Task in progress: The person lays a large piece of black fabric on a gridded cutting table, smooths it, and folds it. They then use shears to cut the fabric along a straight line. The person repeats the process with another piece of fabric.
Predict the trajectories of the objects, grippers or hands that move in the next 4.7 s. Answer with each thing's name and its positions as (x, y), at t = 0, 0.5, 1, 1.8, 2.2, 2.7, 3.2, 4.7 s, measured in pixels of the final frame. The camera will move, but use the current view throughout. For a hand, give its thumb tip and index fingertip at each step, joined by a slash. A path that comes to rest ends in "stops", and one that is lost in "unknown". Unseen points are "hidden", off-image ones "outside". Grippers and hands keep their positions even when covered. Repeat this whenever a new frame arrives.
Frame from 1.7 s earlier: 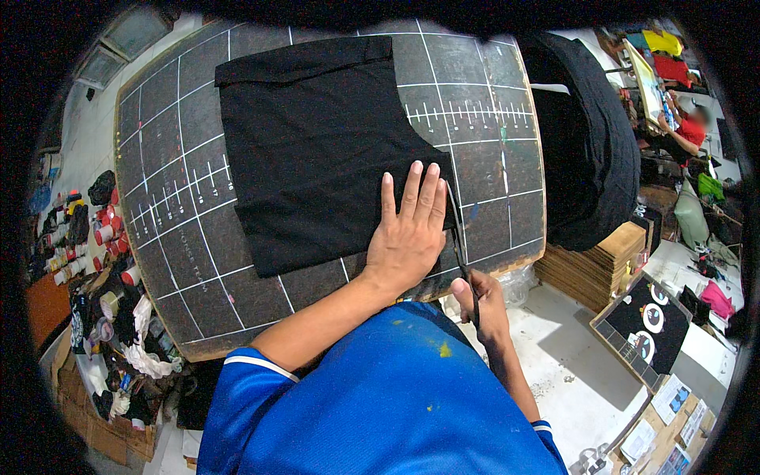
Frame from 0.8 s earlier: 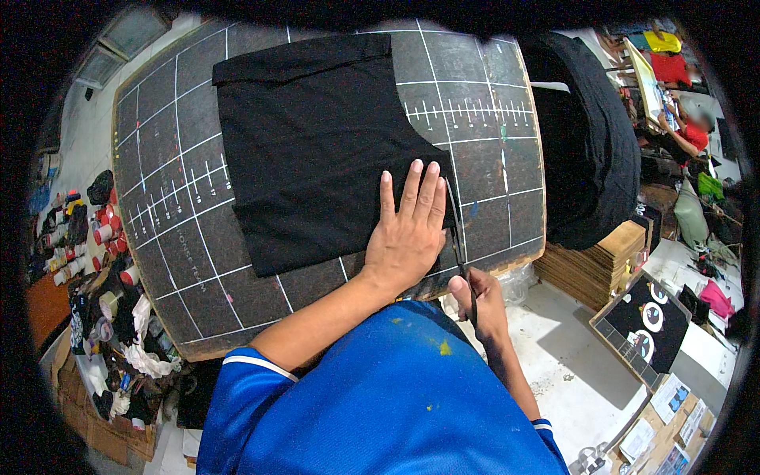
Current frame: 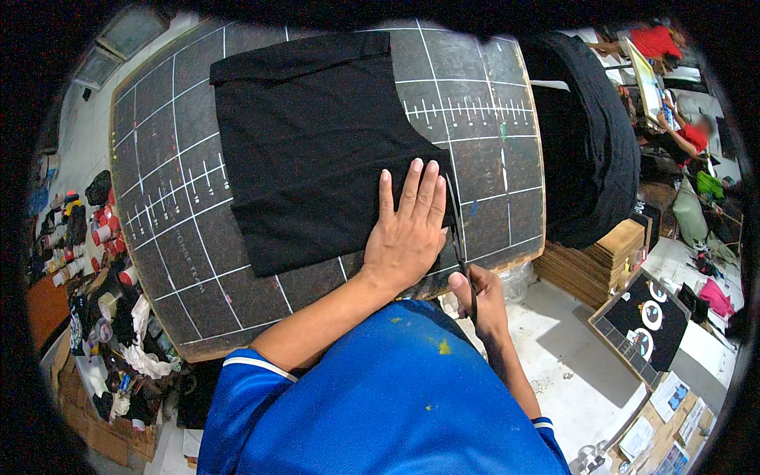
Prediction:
black-handled shears: (463, 258) (464, 257) (461, 249) (462, 246) (464, 247) (462, 240) (464, 241) (462, 229)
right hand: (445, 273)/(458, 294) (446, 269)/(461, 296) (443, 266)/(452, 284) (442, 262)/(454, 282) (443, 262)/(455, 285) (442, 257)/(457, 277) (447, 257)/(460, 283) (445, 247)/(455, 269)

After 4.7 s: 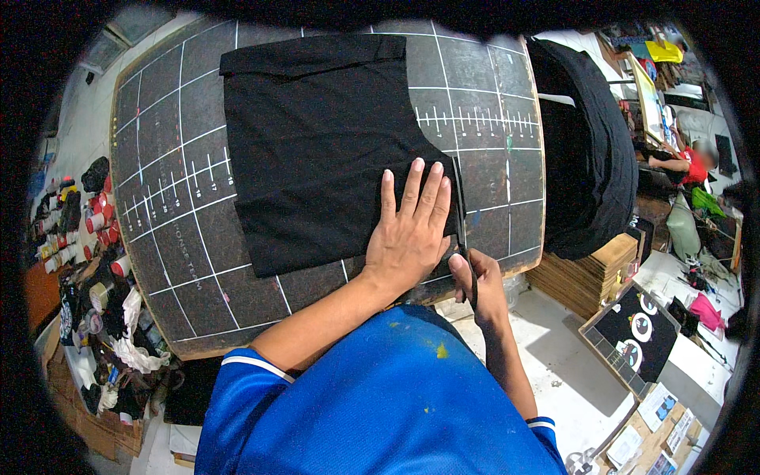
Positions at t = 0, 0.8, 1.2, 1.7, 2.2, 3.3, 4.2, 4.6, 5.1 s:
black-handled shears: (463, 237) (465, 234) (463, 232) (466, 230) (466, 228) (465, 229) (465, 225) (463, 217) (463, 215)
right hand: (447, 254)/(454, 276) (448, 250)/(451, 271) (446, 246)/(447, 265) (448, 245)/(453, 266) (453, 243)/(457, 267) (448, 245)/(451, 270) (448, 242)/(456, 268) (449, 237)/(451, 258) (447, 235)/(449, 253)

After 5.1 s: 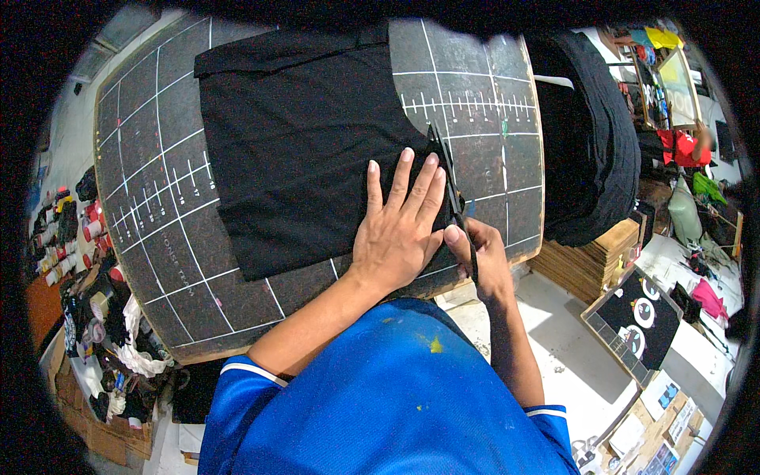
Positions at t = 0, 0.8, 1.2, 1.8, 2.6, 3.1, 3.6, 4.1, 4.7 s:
black-handled shears: (457, 205) (456, 203) (457, 202) (459, 208) (456, 198) (542, 230) (532, 232) hidden hidden
small black fabric strip: hidden hidden hidden hidden hidden (452, 177) (443, 174) (446, 188) (153, 326)
right hand: (441, 228)/(444, 245) (441, 227)/(450, 249) (442, 226)/(451, 246) (442, 228)/(451, 254) (437, 221)/(451, 245) (522, 248)/(531, 264) (527, 243)/(527, 242) (495, 199)/(490, 190) (506, 204)/(510, 199)

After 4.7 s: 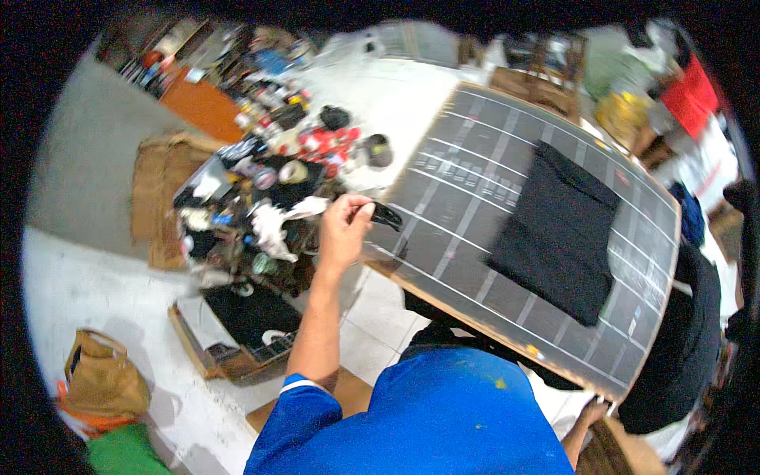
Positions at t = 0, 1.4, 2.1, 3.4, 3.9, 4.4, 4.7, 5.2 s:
large black fabric piece: (560, 232) (562, 234) (555, 257) (601, 229) (601, 37) (619, 102) (606, 113) (627, 24)
left hand: (368, 205)/(367, 202) (497, 286)/(502, 251) (538, 245)/(536, 241) (265, 76)/(266, 65) unknown
right hand: (599, 392)/(604, 391) (609, 214)/(611, 207) (547, 224)/(546, 226) unknown

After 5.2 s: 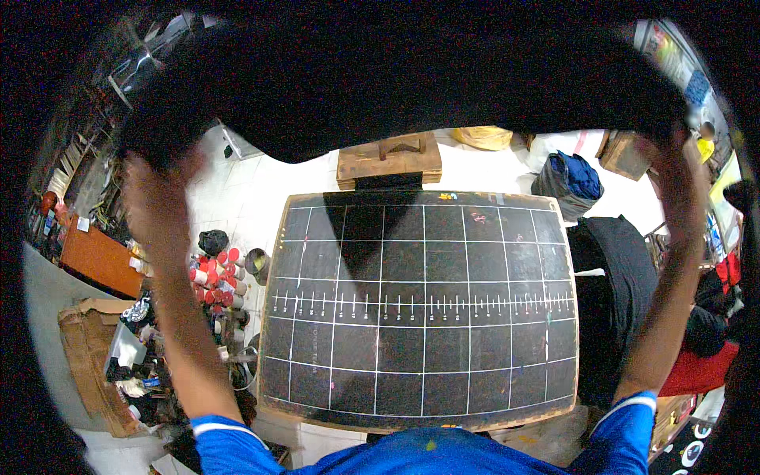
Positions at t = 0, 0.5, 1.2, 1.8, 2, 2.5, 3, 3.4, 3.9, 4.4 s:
large black fabric piece: (398, 83) (422, 245) (424, 179) (416, 245) (416, 253) (421, 283) (425, 310) (415, 318) (415, 325) (415, 334)
left hand: (178, 145)/(182, 140) (310, 277)/(314, 296) (240, 176)/(256, 184) (307, 280)/(309, 297) (307, 296)/(309, 311) (303, 344)/(304, 360) (304, 382)/(303, 397) (310, 399)/(310, 413) (319, 419)/(317, 430) (313, 425)/(314, 437)
right hand: (648, 135)/(645, 119) (536, 277)/(540, 287) (618, 209)/(606, 211) (542, 284)/(546, 292) (546, 297)/(549, 304) (545, 352)/(549, 361) (537, 390)/(539, 399) (538, 404)/(541, 416) (541, 419)/(543, 430) (535, 432)/(539, 440)

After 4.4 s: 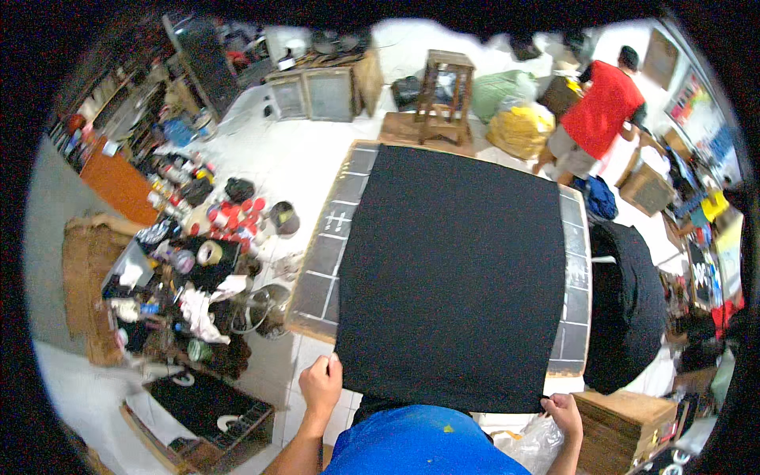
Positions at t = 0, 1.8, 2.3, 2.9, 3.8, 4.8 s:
large black fabric piece: (451, 279) (453, 286) (455, 285) (448, 279) (448, 246) (432, 246)
left hand: (334, 356)/(330, 371) (327, 370)/(321, 384) (332, 367)/(324, 380) (340, 369)/(333, 379) (380, 246)/(401, 218) (359, 227)/(350, 224)
right hand: (542, 402)/(544, 412) (533, 412)/(532, 421) (524, 409)/(526, 418) (524, 407)/(527, 412) (458, 320)/(438, 292) (410, 161)/(415, 158)

